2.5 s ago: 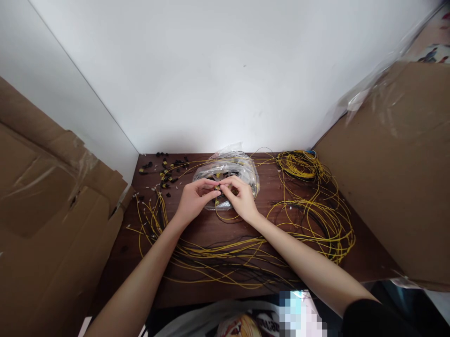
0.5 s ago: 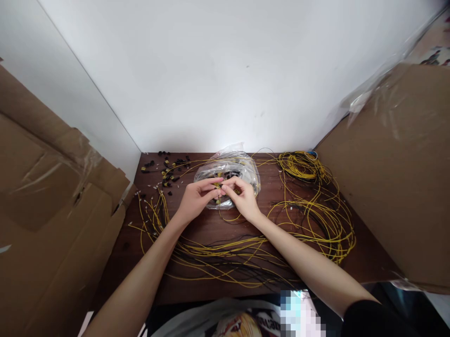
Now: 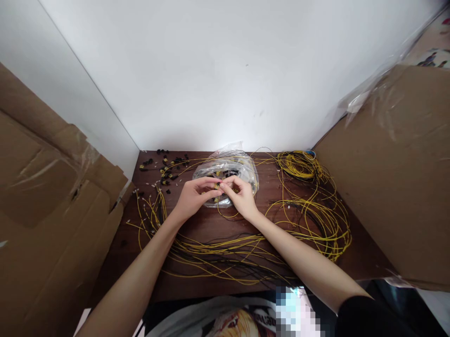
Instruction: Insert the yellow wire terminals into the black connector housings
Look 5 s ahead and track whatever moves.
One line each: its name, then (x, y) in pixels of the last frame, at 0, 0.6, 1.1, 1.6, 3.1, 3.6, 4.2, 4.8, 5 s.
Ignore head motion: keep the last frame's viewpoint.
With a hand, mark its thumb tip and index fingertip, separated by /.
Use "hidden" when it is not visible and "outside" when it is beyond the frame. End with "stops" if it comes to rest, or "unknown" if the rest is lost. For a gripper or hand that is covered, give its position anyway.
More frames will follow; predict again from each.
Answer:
small black and yellow connector housing: (217, 186) (217, 186) (218, 183) (218, 184) (219, 183) (218, 184) (213, 182) (179, 165) (161, 163)
yellow wire lead: (227, 217) (226, 217) (227, 215) (227, 214) (227, 215) (227, 215) (228, 209) (215, 162) (234, 146)
left hand: (223, 193)/(223, 182) (223, 193)/(221, 185) (221, 189)/(223, 180) (220, 188)/(217, 182) (220, 187)/(220, 183) (221, 189)/(221, 180) (219, 188)/(217, 178) (188, 168)/(181, 162) (170, 162)/(163, 157)
right hand: (221, 185)/(220, 186) (221, 185)/(220, 189) (223, 183)/(220, 183) (223, 184)/(220, 183) (223, 185)/(220, 184) (223, 185)/(221, 183) (220, 187)/(215, 187) (241, 167)/(235, 173) (297, 135)/(289, 140)

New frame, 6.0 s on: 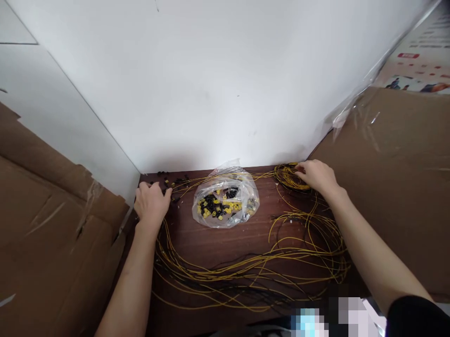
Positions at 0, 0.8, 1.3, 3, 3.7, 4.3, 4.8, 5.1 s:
bundle of yellow and black wires with connectors: (260, 175) (253, 175) (254, 177) (287, 172) (260, 180) (256, 181) (248, 180) (247, 178)
left hand: (170, 188)/(161, 184) (208, 179)/(207, 181) (209, 181)/(211, 188) (209, 188)/(209, 195) (207, 185)/(209, 185) (208, 185)/(210, 185) stops
right hand: (297, 172)/(297, 170) (211, 182)/(209, 181) (213, 181)/(215, 186) unknown

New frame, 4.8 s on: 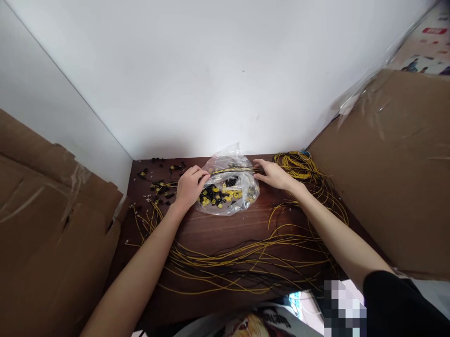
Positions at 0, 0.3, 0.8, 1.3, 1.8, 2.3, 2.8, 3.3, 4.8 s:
bundle of yellow and black wires with connectors: (247, 168) (247, 166) (246, 161) (246, 178) (249, 179) (249, 178) stops
thin black wire: hidden hidden hidden hidden hidden hidden hidden (206, 251) (208, 230)
left hand: (209, 175)/(210, 176) (208, 174)/(209, 176) (207, 172)/(210, 170) (209, 176)/(208, 179) (209, 177)/(206, 182) (209, 178)/(208, 173) (206, 177)/(206, 164) (199, 171)/(199, 160) (147, 204)/(164, 194)
right hand: (254, 175)/(251, 163) (254, 171)/(255, 172) (252, 162)/(252, 168) (252, 179)/(257, 186) (258, 180)/(260, 185) (228, 212)/(224, 210) (201, 254)/(209, 248) (201, 252)/(208, 248) (212, 231)/(215, 234)

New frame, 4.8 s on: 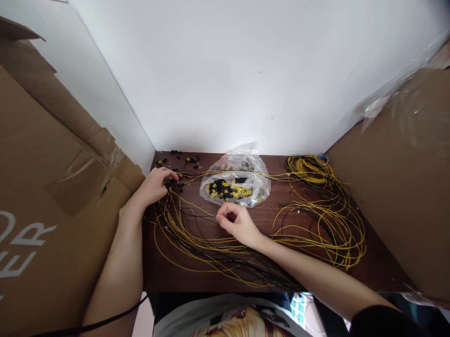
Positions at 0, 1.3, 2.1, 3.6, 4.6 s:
thin black wire: (213, 216) (210, 221) (215, 198) (219, 196) (207, 198)
yellow wire with metal terminal: hidden (174, 188) (205, 199) (210, 199) (217, 191)
left hand: (164, 188)/(178, 181) (175, 179)/(178, 178) (218, 192)/(220, 185) (214, 192)/(210, 198) (184, 191)/(195, 184)
right hand: (217, 217)/(220, 222) (213, 222)/(215, 226) (219, 212)/(211, 201) (229, 201)/(221, 194) (243, 189)/(238, 181)

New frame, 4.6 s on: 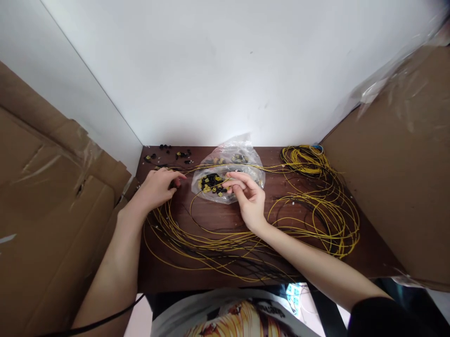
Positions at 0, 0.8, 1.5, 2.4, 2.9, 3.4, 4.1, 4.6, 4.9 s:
thin black wire: (197, 195) (201, 209) (208, 205) (209, 204) (210, 205) (210, 206) (213, 199) (224, 203) (226, 201)
yellow wire with metal terminal: (207, 187) (215, 190) (201, 192) (201, 190) (210, 202) (208, 202) (211, 192) (212, 187) (218, 184)
left hand: (174, 188)/(186, 180) (208, 194)/(211, 202) (202, 183)/(205, 184) (202, 174)/(207, 181) (212, 200)/(215, 205) (208, 206)/(208, 210) (215, 196)/(217, 197) (199, 174)/(201, 175) (210, 186)/(213, 180)
right hand: (235, 183)/(230, 175) (242, 179)/(243, 162) (210, 211)/(206, 210) (211, 208)/(208, 212) (212, 210)/(210, 215) (212, 207)/(212, 210) (212, 202)/(212, 210) (225, 205)/(221, 213) (229, 204)/(222, 210)

